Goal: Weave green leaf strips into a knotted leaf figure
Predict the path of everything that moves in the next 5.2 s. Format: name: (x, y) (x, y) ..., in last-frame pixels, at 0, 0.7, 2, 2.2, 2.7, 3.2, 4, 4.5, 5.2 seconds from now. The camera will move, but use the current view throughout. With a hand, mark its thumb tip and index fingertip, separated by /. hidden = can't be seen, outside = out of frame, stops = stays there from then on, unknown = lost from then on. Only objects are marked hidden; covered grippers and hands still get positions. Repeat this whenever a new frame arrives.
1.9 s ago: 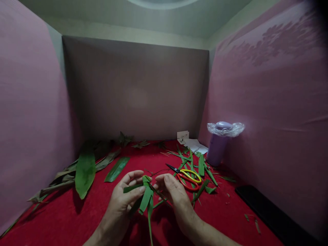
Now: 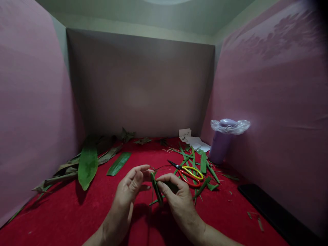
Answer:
woven green leaf figure: (155, 184) (156, 184) (149, 183) (152, 185) (158, 178) stops
left hand: (143, 168)/(149, 167) (149, 181)/(149, 181) (153, 188)/(151, 181) (155, 190)/(152, 184) (141, 170)/(146, 175) (155, 181)/(149, 179) (151, 178)/(148, 170) (153, 177)/(147, 170) (158, 184)/(159, 183)
right hand: (158, 181)/(157, 184) (161, 183)/(158, 184) (165, 191)/(160, 182) (161, 190)/(157, 186) (165, 182)/(161, 182) (163, 179)/(160, 182) (162, 176)/(163, 189) (164, 179)/(160, 182) (165, 181)/(159, 181)

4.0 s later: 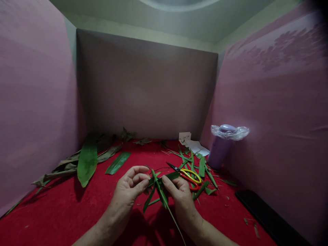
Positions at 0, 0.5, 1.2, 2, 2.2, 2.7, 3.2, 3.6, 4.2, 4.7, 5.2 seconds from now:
left hand: (151, 178)/(148, 170) (153, 177)/(147, 170) (158, 184)/(158, 183) (159, 186)/(158, 179) (158, 185)/(156, 177) (153, 180)/(152, 174) (154, 180)/(153, 176) stops
right hand: (162, 176)/(162, 190) (164, 179)/(159, 182) (165, 182)/(159, 181) (164, 184)/(159, 179) (164, 187)/(158, 179) (165, 186)/(162, 179) (160, 184)/(159, 179) (165, 178)/(164, 180) (162, 181)/(159, 184) (161, 187)/(154, 182) (159, 179)/(159, 178)

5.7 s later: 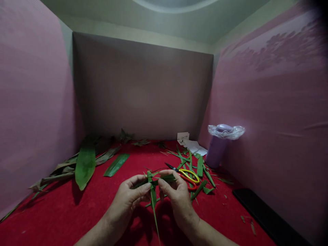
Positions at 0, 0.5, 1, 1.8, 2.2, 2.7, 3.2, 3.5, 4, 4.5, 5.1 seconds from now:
woven green leaf figure: (152, 184) (152, 186) (152, 198) (150, 203) (149, 199) (151, 198) (151, 199) (150, 198) (151, 197) (151, 196) (151, 194)
left hand: (154, 184)/(153, 179) (149, 180)/(151, 171) (152, 186)/(154, 190) (155, 189)/(150, 197) (153, 187)/(150, 191) (153, 187)/(147, 192) (155, 190)/(152, 195) (154, 189)/(148, 194) (153, 187)/(148, 193) (153, 186)/(151, 192) (152, 178)/(154, 190)
right hand: (159, 179)/(162, 176) (158, 182)/(159, 181) (154, 189)/(152, 183) (152, 192)/(151, 192) (153, 189)/(149, 186) (154, 187)/(149, 185) (154, 187)/(150, 188) (154, 188)/(150, 187) (155, 183)/(158, 188) (156, 184)/(154, 187) (158, 183)/(157, 188)

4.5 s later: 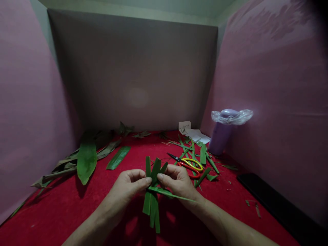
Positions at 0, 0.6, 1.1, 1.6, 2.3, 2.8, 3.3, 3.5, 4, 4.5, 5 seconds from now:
woven green leaf figure: (152, 188) (153, 187) (153, 190) (152, 191) (155, 189) (154, 192) (156, 182) (155, 179) (154, 182) stops
left hand: (154, 178)/(152, 184) (153, 170)/(155, 182) (156, 181)/(154, 183) (157, 182)/(153, 185) (156, 175)/(156, 182) (154, 175)/(154, 184) (151, 173)/(151, 167) (151, 176)/(153, 170) (153, 178)/(152, 183) (153, 175)/(151, 178) (152, 176)/(153, 178)
right hand: (157, 176)/(156, 178) (159, 175)/(159, 180) (157, 177)/(154, 180) (154, 178)/(154, 182) (157, 175)/(155, 177) (156, 178)/(154, 178) (161, 170)/(159, 170) (162, 171)/(162, 171) (161, 174)/(161, 173) (160, 175)/(163, 184) (159, 174)/(162, 186)

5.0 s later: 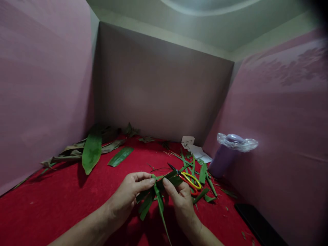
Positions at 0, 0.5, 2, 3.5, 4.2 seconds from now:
woven green leaf figure: (156, 187) (158, 184) (152, 186) (154, 193) (155, 195)
left hand: (157, 180)/(157, 182) (159, 180)/(158, 178) (158, 179)/(157, 170) (160, 188)/(157, 179) (163, 191)/(161, 179)
right hand: (164, 180)/(164, 193) (165, 183)/(163, 189) (161, 195)/(153, 182) (161, 186)/(162, 194) (162, 186)/(158, 180)

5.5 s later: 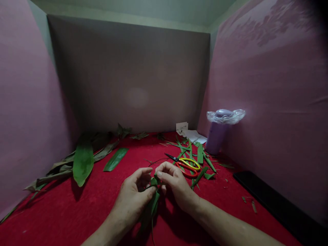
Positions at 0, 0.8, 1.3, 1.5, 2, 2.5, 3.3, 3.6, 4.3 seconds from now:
woven green leaf figure: (154, 191) (151, 188) (151, 189) (151, 189) (151, 188) (154, 191) (156, 198) (156, 197) (156, 189)
left hand: (160, 185)/(157, 171) (155, 181)/(152, 170) (156, 183)/(154, 172) (155, 184)/(153, 172) (155, 183)/(152, 170) (157, 186)/(153, 172) (164, 192)/(161, 188) (160, 190)/(151, 185) (153, 175)/(155, 180)
right hand: (157, 172)/(159, 175) (158, 169)/(157, 177) (158, 174)/(152, 170) (156, 175)/(151, 175) (160, 165)/(156, 166) (156, 174)/(154, 175) (154, 174)/(157, 175) (153, 180)/(151, 179) (156, 170)/(157, 173)

